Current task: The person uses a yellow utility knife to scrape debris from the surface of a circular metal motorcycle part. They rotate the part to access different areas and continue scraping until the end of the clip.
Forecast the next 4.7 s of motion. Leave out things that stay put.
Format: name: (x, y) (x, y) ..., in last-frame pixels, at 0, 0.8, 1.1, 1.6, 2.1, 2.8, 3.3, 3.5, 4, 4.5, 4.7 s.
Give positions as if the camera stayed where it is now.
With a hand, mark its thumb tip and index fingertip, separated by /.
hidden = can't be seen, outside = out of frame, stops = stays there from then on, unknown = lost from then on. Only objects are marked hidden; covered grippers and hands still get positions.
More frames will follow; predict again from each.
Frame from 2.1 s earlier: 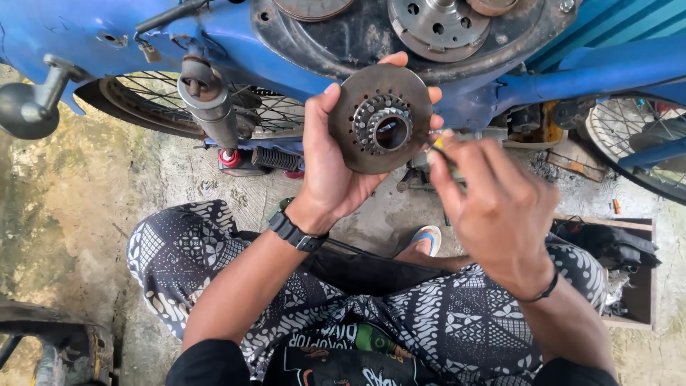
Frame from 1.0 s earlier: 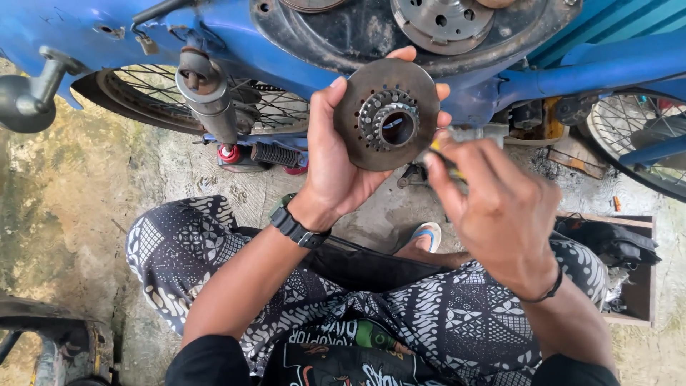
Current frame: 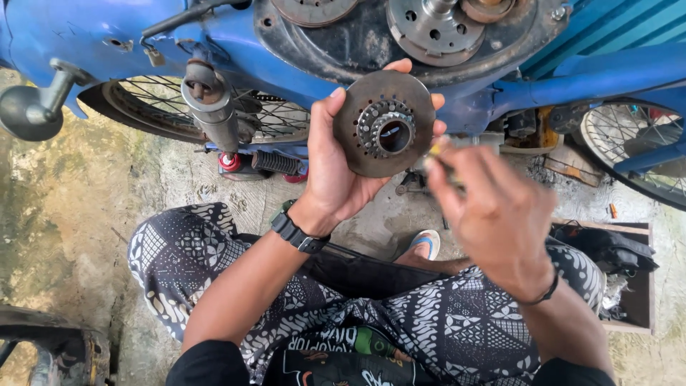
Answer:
yellow utility knife: (444, 164) (445, 160) (434, 170) (428, 174) (428, 174) (436, 168) (433, 170) (440, 166) (436, 167) (435, 167) (440, 165)
right hand: (425, 161)/(443, 160) (428, 156)/(447, 159) (419, 164)/(434, 171) (414, 169)/(426, 169) (415, 169)/(427, 172) (421, 169)/(438, 166) (417, 170)/(433, 174) (423, 161)/(437, 162) stops

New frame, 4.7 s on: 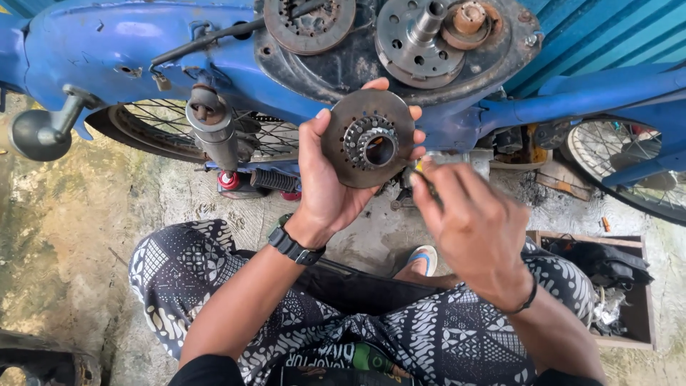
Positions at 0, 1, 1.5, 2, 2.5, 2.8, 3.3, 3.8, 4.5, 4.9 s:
yellow utility knife: (427, 180) (421, 183) (417, 185) (416, 186) (416, 184) (406, 191) (407, 190) (407, 188) (429, 187) (447, 173)
left hand: (331, 112)/(387, 89) (328, 113)/(384, 86) (328, 112)/(384, 86) (330, 112)/(385, 88) (332, 111)/(387, 88) (332, 112)/(387, 88) (337, 114)/(391, 92) (335, 113)/(389, 90) (333, 114)/(389, 94) (335, 119)/(395, 100)
right hand: (411, 177)/(421, 176) (405, 180)/(422, 181) (404, 184)/(418, 179) (401, 184)/(417, 182) (402, 184)/(419, 185) (395, 189)/(405, 186) (395, 188)/(407, 188) (394, 189)/(409, 187) (409, 184)/(424, 181) (421, 175)/(424, 158)

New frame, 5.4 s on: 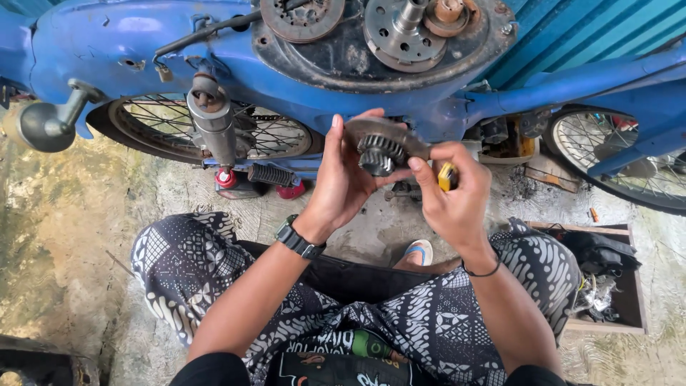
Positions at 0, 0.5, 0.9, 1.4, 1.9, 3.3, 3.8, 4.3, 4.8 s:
round metal clutch disc with gear hub: (383, 144) (332, 184) (339, 203) (360, 173) (378, 126) (382, 139) (380, 139) (385, 145) (385, 146)
yellow utility knife: (446, 176) (373, 224) (396, 239) (439, 191) (440, 130) (412, 149) (398, 156) (400, 160) (396, 164)
left hand: (338, 117)/(385, 111) (295, 158)/(350, 155) (303, 176)/(346, 158) (342, 157)/(370, 147) (338, 87)/(387, 71) (353, 108)/(399, 89) (352, 110)/(398, 94) (364, 116)/(404, 104) (363, 116)/(407, 107)
right hand: (417, 154)/(421, 155) (360, 207)/(356, 209) (383, 241)/(377, 207) (422, 194)/(422, 154) (429, 127)/(438, 104) (403, 151)/(405, 132) (389, 160)/(391, 142) (391, 163)/(394, 146) (390, 167)/(392, 150)

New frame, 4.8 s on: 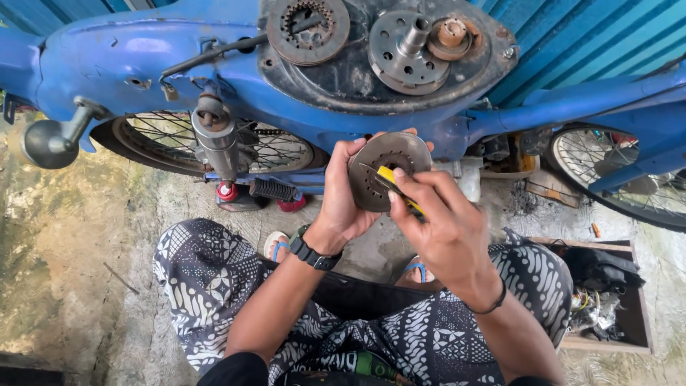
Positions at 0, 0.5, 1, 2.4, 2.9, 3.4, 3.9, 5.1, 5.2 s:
round metal clutch disc with gear hub: (388, 170) (389, 175) (392, 180) (378, 191) (382, 187) (374, 188) (376, 190) stops
yellow utility knife: (400, 190) (414, 190) (435, 186) (401, 200) (401, 199) (407, 189) (404, 191) (391, 200) (409, 188)
left hand: (367, 141)/(410, 132) (374, 151)/(415, 140) (380, 154)/(416, 161) (372, 162)/(390, 189) (380, 161)/(400, 183) (352, 160)/(393, 202) (357, 161)/(384, 203) (365, 161)/(390, 192) (366, 164)/(391, 193)
right hand: (394, 193)/(396, 176) (405, 194)/(408, 180) (430, 184)/(430, 170) (391, 206)/(393, 196) (392, 202)/(392, 193) (399, 190)/(401, 181) (396, 193)/(397, 185) (389, 204)/(385, 194) (399, 191)/(401, 184)

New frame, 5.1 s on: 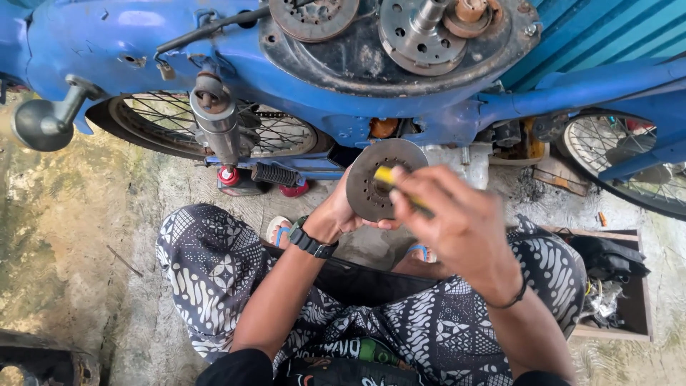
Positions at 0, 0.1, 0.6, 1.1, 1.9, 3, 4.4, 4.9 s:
round metal clutch disc with gear hub: (385, 179) (387, 181) (385, 179) (383, 179) (368, 165) (518, 108) (416, 161) (446, 121)
yellow utility knife: (402, 188) (422, 176) (421, 173) (411, 185) (478, 161) (579, 135) (488, 153) (519, 129)
clutch friction ring with inner teeth: (314, 7) (314, 7) (314, 7) (314, 7) (314, 7) outside hidden hidden
left hand: (374, 146)/(399, 179) (374, 149)/(400, 180) (377, 148)/(403, 174) (379, 152)/(406, 173) (358, 133)/(383, 123) (334, 48)/(312, 5) outside outside
right hand: (400, 192)/(396, 181) (411, 179)/(413, 171) (408, 173)/(411, 164) (402, 187)/(405, 180) (460, 163)/(470, 137) (566, 118)/(560, 130) (462, 147)/(462, 151) (495, 117)/(493, 125)

